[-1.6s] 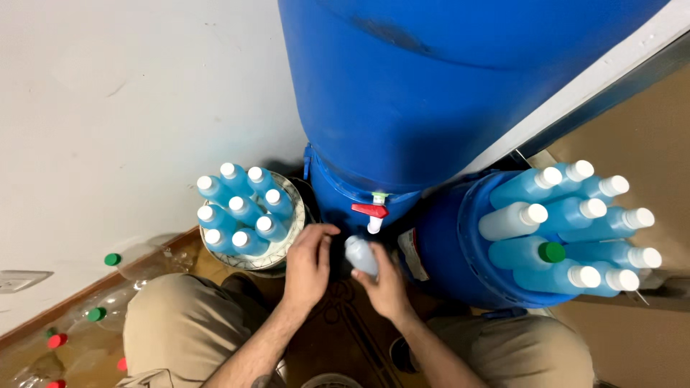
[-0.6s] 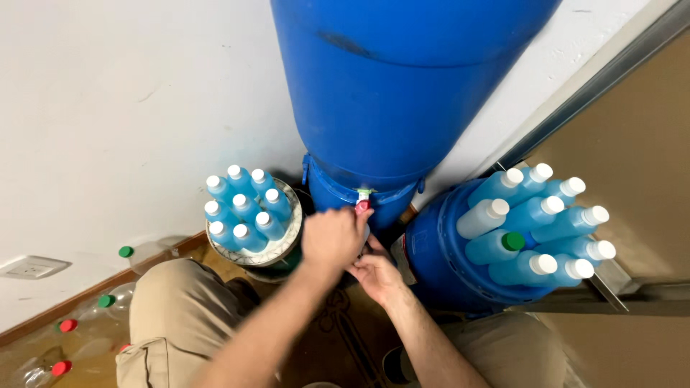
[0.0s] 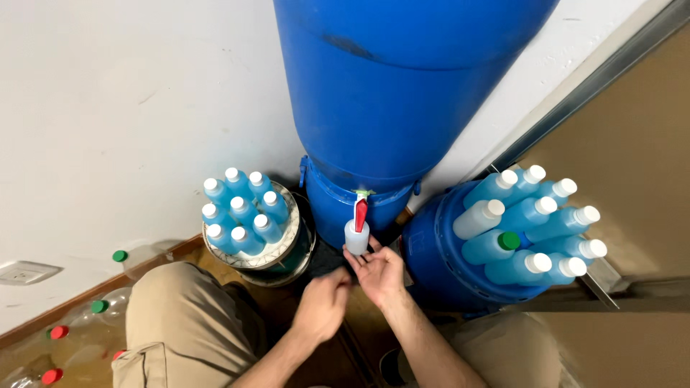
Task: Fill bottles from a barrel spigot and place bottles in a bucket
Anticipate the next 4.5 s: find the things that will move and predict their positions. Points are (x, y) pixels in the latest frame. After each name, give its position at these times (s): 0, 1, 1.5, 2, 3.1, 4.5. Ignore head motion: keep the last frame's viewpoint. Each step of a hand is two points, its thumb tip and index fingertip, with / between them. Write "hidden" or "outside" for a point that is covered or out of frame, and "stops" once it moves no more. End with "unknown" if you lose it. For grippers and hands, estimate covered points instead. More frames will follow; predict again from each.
left hand: (342, 288)/(349, 290) (348, 366)/(349, 365) (343, 375)/(344, 369) (342, 380)/(347, 365) (342, 376)/(342, 368) (363, 333)/(345, 333)
right hand: (372, 256)/(364, 236) (397, 233)/(362, 231) stops

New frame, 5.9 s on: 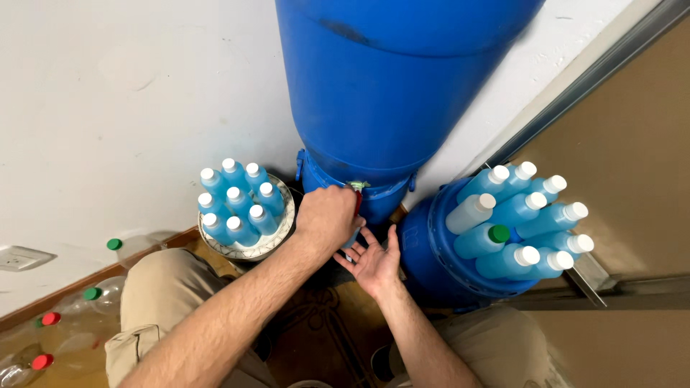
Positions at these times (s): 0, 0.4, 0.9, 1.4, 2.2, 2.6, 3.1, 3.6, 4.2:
small translucent plastic bottle: (351, 236) (351, 233) (349, 235) (339, 252) (339, 257) (343, 275) (352, 293) (572, 214) (532, 225)
white bottle cap: hidden hidden hidden (320, 239) (340, 249) (329, 256) (365, 267) (620, 217) (549, 219)
left hand: (358, 222)/(343, 204) (351, 224)/(344, 211) (339, 200)/(350, 192) (333, 245)/(337, 234) (316, 235)/(330, 213) (359, 263)/(365, 260) (352, 256)/(372, 238) (351, 261)/(361, 265) (355, 263)/(364, 266)
right hand: (395, 224)/(359, 222) (371, 232)/(359, 223) (339, 248)/(352, 228) (328, 266)/(339, 242) (328, 276)/(342, 246) (324, 295)/(324, 275) (347, 292)/(361, 267) (555, 219)/(596, 206) (509, 235)/(543, 232)

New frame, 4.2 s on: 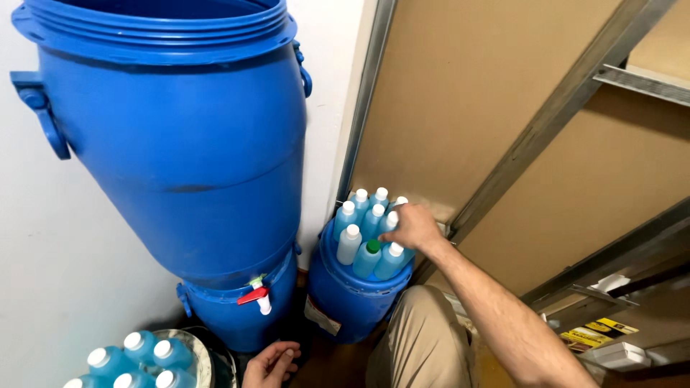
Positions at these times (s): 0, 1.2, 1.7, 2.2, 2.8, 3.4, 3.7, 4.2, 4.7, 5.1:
small translucent plastic bottle: (348, 246) (291, 351) (276, 376) (273, 347) (263, 328) stops
white bottle cap: (353, 230) (264, 335) hidden hidden hidden hidden hidden hidden hidden hidden
left hand: (290, 349)/(299, 345) (290, 348)/(260, 308) (252, 338)/(250, 344) (225, 356)/(240, 342) (262, 299)/(240, 309) (267, 287)/(271, 316) (290, 346)/(292, 366) outside outside outside
right hand: (380, 242)/(396, 226) (283, 344)/(272, 311) outside/(279, 373) (269, 366)/(278, 339) (265, 345)/(269, 315) (284, 316)/(274, 319) (294, 310)/(275, 312) (297, 301)/(270, 314) (298, 296)/(270, 313) (305, 292)/(272, 310)

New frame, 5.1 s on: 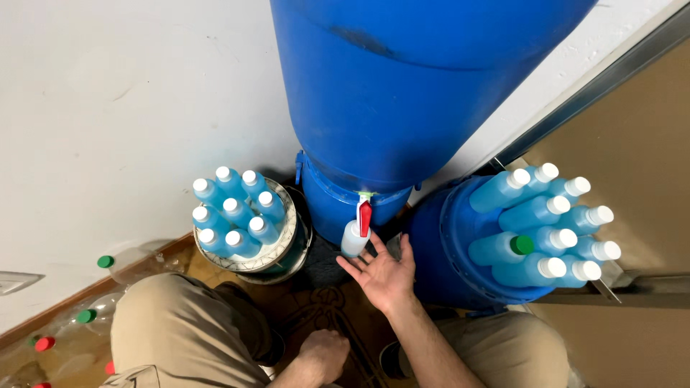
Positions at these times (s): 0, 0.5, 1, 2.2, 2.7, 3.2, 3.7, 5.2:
left hand: (337, 364)/(336, 360) (334, 366)/(337, 360) (334, 365)/(336, 360) (335, 361)/(337, 359) (335, 360)/(338, 356) (334, 360)/(337, 359) (349, 354)/(343, 358) (351, 221)/(349, 222)

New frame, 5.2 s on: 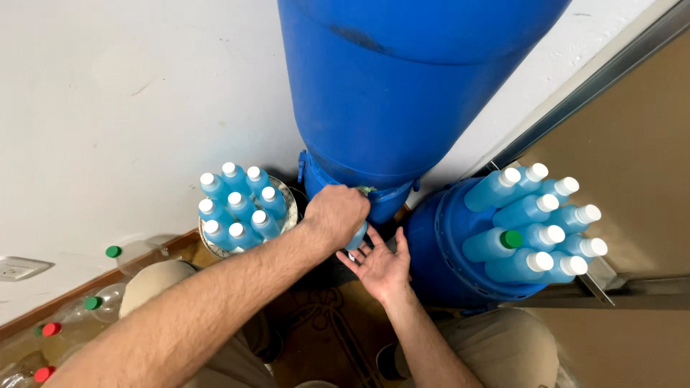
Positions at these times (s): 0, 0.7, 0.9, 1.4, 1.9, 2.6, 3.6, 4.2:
small translucent plastic bottle: (357, 236) (353, 241) (345, 251) (345, 266) (344, 261) (344, 256) (381, 270) (485, 219)
white bottle cap: hidden hidden (322, 242) (330, 254) (335, 245) (344, 245) (366, 262) (490, 203)
left hand: (351, 216)/(349, 217) (319, 235)/(327, 222) (326, 248)/(331, 219) (331, 262)/(350, 247) (347, 254)/(343, 239) (327, 238)/(338, 226) (377, 270)/(377, 256) (497, 214)/(502, 192)
right hand: (400, 226)/(364, 220) (339, 255)/(351, 234) (333, 266)/(344, 243) (331, 281)/(349, 250) (333, 277)/(340, 247) (331, 273)/(342, 243) (367, 309)/(373, 278) (364, 320)/(362, 289)

